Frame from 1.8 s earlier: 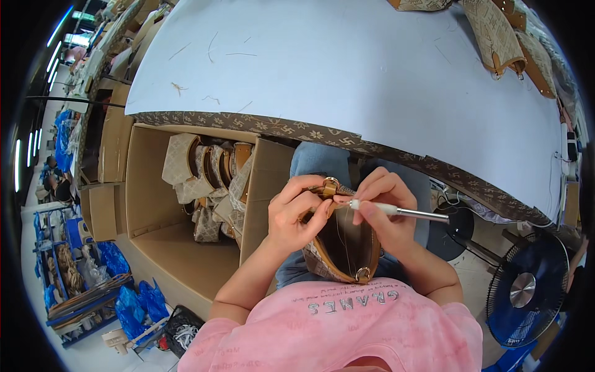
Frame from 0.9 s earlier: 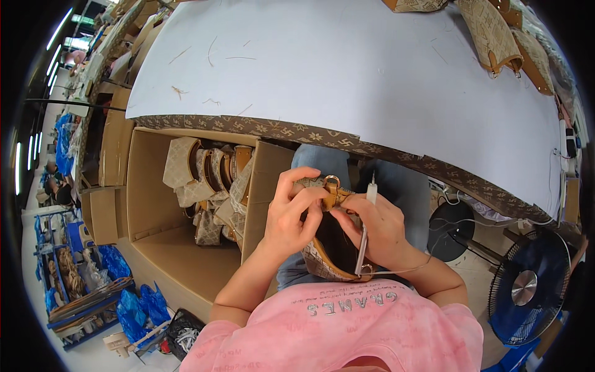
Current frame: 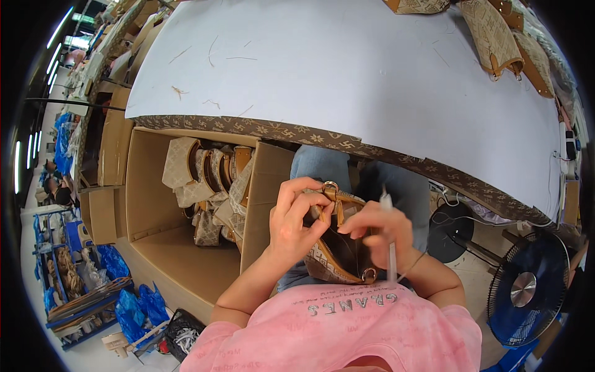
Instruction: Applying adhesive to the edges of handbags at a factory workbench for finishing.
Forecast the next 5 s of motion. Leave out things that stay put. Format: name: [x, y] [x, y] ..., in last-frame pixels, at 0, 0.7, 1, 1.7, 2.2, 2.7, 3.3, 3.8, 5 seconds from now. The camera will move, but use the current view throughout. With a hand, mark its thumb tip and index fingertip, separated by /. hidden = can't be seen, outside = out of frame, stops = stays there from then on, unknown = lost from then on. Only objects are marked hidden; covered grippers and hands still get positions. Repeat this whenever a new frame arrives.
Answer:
beige patterned handbag with tan trim: [337, 240] [341, 241] [340, 241] [339, 241] [324, 219] [315, 193] [317, 195] [319, 194] [313, 200]
white and silver corded pen tool: [390, 240] [393, 220] [390, 222] [389, 223] [404, 232] [363, 248] [368, 255] [384, 225] [400, 243]
left hand: [327, 207]/[324, 202] [326, 211]/[324, 206] [325, 211]/[323, 205] [326, 212]/[323, 206] [295, 182]/[288, 175] [306, 237]/[301, 233] [310, 252]/[322, 239] [316, 249]/[331, 236] [319, 259]/[319, 253]
right hand: [350, 236]/[351, 222] [349, 211]/[358, 209] [346, 211]/[355, 208] [345, 212]/[354, 209] [355, 238]/[363, 225] [336, 241]/[342, 243] [339, 257]/[340, 254] [357, 209]/[343, 213] [402, 225]/[372, 254]

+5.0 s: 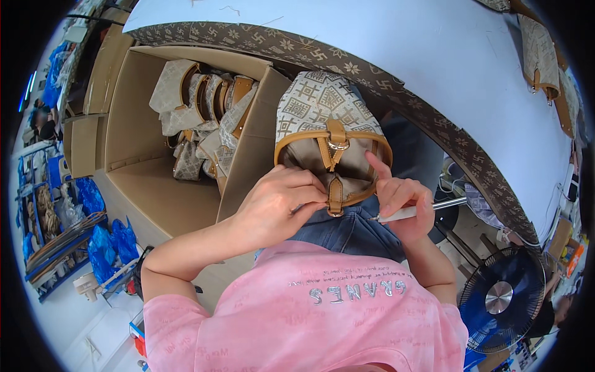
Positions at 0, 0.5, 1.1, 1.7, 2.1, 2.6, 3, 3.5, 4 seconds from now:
white and silver corded pen tool: [420, 210] [418, 213] [416, 215] [412, 211] [446, 204] [441, 221] [452, 225] [543, 192] [563, 203]
left hand: [319, 209]/[321, 203] [321, 210]/[323, 204] [320, 216]/[322, 210] [320, 208]/[325, 199] [315, 189]/[325, 173] [297, 131]/[303, 97] [310, 135]/[313, 100] [271, 114]/[286, 57] [279, 104]/[279, 85]
right hand: [429, 191]/[384, 215] [431, 194]/[385, 222] [430, 200]/[383, 226] [407, 200]/[381, 206] [419, 199]/[407, 186] [410, 173]/[420, 175] [420, 175]/[429, 180] [552, 176]/[557, 175] [570, 204]/[571, 203]

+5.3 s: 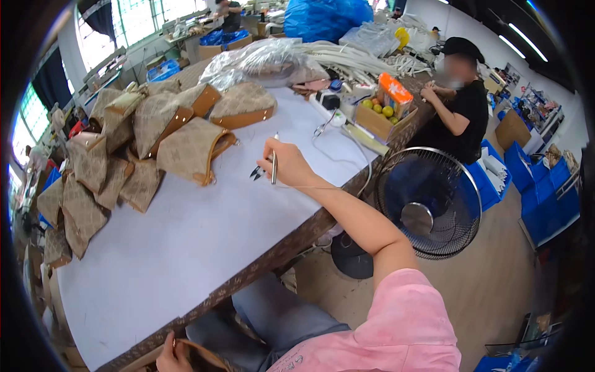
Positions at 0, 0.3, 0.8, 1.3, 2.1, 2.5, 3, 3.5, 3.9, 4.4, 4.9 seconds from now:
beige patterned handbag with tan trim: [203, 361] [222, 364] outside outside [238, 371] [239, 370] [239, 370] [236, 370] outside outside [238, 371]
white and silver corded pen tool: [274, 161] [297, 178] [223, 336] [216, 330] [215, 334] [209, 332] [208, 328] [208, 326] [209, 324] [204, 320] [211, 326]
black thread snips: [261, 169] [277, 162] [208, 340] [203, 340] [212, 349] [199, 342] [201, 341] [202, 340] [204, 338] [195, 334] [205, 338]
left hand: [190, 350]/[174, 337] [193, 338]/[191, 328] [196, 343]/[204, 348] [202, 339]/[211, 348] [201, 339]/[210, 342] [201, 340]/[211, 342] [202, 339]/[211, 343] [198, 335]/[211, 342] [203, 346]/[208, 340] [214, 347]/[210, 341] [219, 346]/[215, 341]
right hand: [267, 155]/[271, 150] [280, 162]/[276, 161] [214, 339]/[197, 336] [212, 335]/[198, 336] [215, 343]/[202, 345] [206, 336]/[196, 337] [207, 335]/[197, 336] [208, 337]/[198, 336] [210, 335]/[197, 333] [205, 332]/[191, 330] [212, 332]/[200, 331]

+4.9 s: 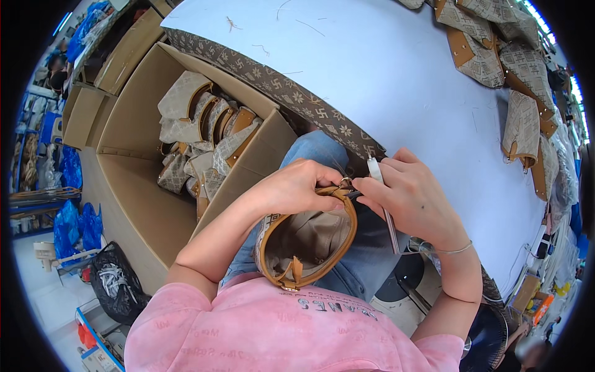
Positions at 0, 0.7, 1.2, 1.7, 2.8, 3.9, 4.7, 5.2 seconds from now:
beige patterned handbag with tan trim: [305, 238] [304, 237] [304, 237] [305, 237] [305, 235] [306, 237] [304, 191] [313, 196]
white and silver corded pen tool: [384, 204] [381, 201] [382, 197] [381, 201] [380, 204] [383, 207] [378, 278] [389, 286]
black thread snips: [355, 193] [351, 192] [353, 189] [351, 193] [347, 190] [353, 197] [352, 248] [365, 248]
left hand: [340, 209]/[339, 196] [338, 206]/[336, 197] [338, 207]/[336, 197] [338, 207]/[336, 196] [338, 204]/[341, 193] [337, 210]/[340, 197] [311, 244]/[312, 250] [326, 244]/[324, 246]
right hand: [369, 201]/[368, 188] [367, 200]/[367, 188] [360, 198]/[360, 184] [365, 201]/[362, 188] [363, 197]/[367, 190] [372, 201]/[374, 195] [346, 256]/[359, 235] [362, 260]/[375, 240]

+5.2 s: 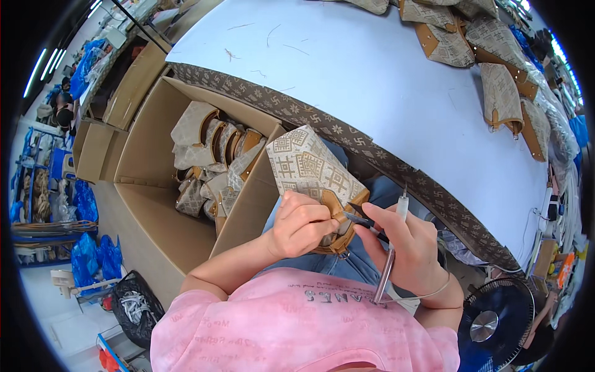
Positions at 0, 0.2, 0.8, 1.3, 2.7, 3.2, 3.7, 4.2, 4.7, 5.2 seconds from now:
beige patterned handbag with tan trim: [316, 184] [319, 183] [317, 183] [314, 180] [316, 182] [322, 182] [356, 206] [361, 209] stops
white and silver corded pen tool: [391, 247] [390, 248] [383, 247] [375, 245] [414, 246] [452, 217] [528, 236] [407, 232] [443, 218] [437, 212]
black thread snips: [366, 221] [369, 222] [363, 219] [356, 215] [398, 209] [455, 185] [525, 218] stops
left hand: [333, 226]/[330, 224] [341, 220]/[335, 225] [336, 220]/[333, 222] [332, 214]/[333, 216] [333, 216]/[327, 223] [324, 207]/[322, 213] [338, 185]/[343, 185] [348, 210]/[349, 212] [348, 218]/[367, 212] [337, 226]/[351, 219]
right hand: [364, 230]/[369, 206] [367, 230]/[372, 208] [360, 228]/[368, 208] [356, 222]/[366, 204] [388, 213]/[404, 196] [449, 186]/[463, 177] [539, 210]/[540, 202] [380, 218]/[382, 208] [446, 212]/[407, 204] [413, 208]/[400, 200]

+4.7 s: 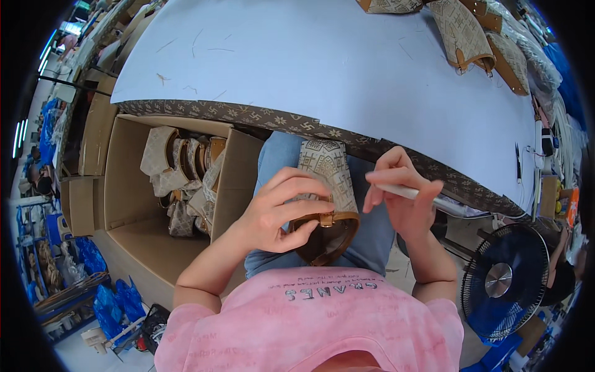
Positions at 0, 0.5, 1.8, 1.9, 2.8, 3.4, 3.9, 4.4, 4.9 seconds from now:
beige patterned handbag with tan trim: [328, 200] [325, 204] [318, 207] [318, 207] [319, 208] [319, 208] [317, 208] [317, 208] [323, 206]
white and silver corded pen tool: [416, 196] [409, 191] [379, 224] [379, 225] [388, 198] [389, 207] [380, 218] [377, 222] [406, 213]
left hand: [314, 215]/[331, 204] [303, 227]/[315, 217] [309, 216]/[318, 213] [309, 216]/[318, 212] [311, 220]/[315, 214] [315, 216]/[310, 212] [311, 209]/[309, 210] unknown
right hand: [419, 189]/[372, 188] [377, 193]/[361, 186] [332, 229]/[344, 221] [331, 229]/[343, 221] [342, 217]/[350, 210] [349, 220]/[354, 212] [333, 226]/[342, 220] [331, 229]/[339, 221] [362, 211]/[363, 209]

